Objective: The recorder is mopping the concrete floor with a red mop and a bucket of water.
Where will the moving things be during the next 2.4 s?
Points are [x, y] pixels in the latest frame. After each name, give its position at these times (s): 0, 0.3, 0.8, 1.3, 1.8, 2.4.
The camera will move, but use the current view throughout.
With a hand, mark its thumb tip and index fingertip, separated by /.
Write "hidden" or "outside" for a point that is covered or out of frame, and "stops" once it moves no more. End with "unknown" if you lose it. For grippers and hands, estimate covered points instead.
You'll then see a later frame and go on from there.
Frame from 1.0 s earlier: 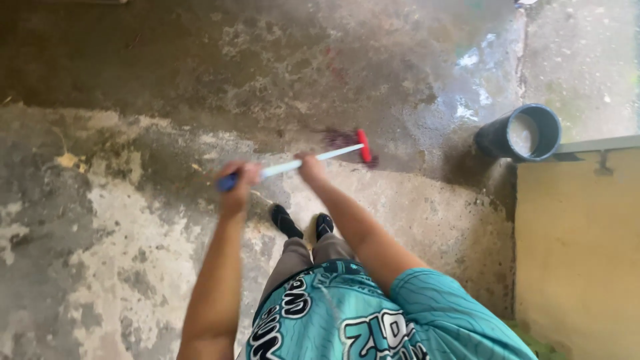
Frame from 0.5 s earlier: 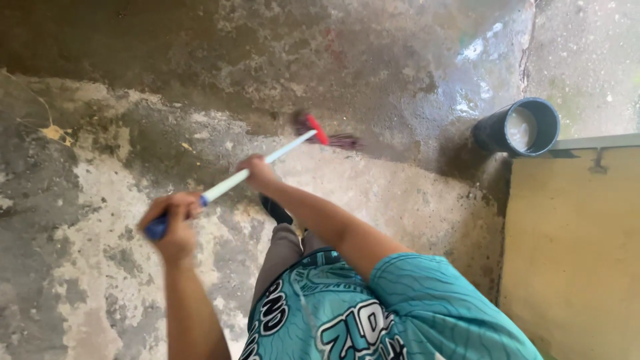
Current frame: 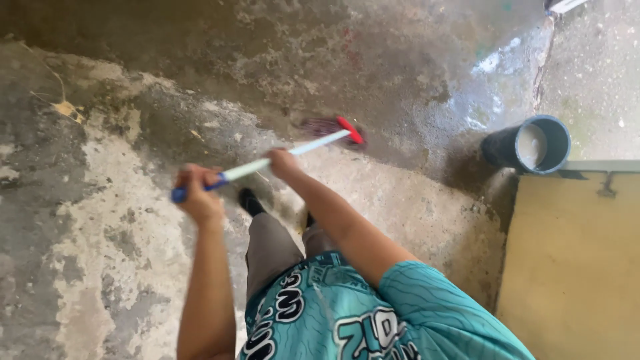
red mop with white handle: [292, 152] [331, 160] [186, 162] [296, 160] [114, 163] [310, 126]
left hand: [193, 165]/[196, 175] [264, 179]/[269, 184] [69, 207]/[83, 215] [236, 187]/[236, 187] outside [262, 134]/[265, 138]
right hand: [270, 163]/[263, 159] [304, 170]/[307, 153] [180, 184]/[169, 175] [280, 169]/[274, 164] [114, 183]/[97, 183] [299, 143]/[303, 122]

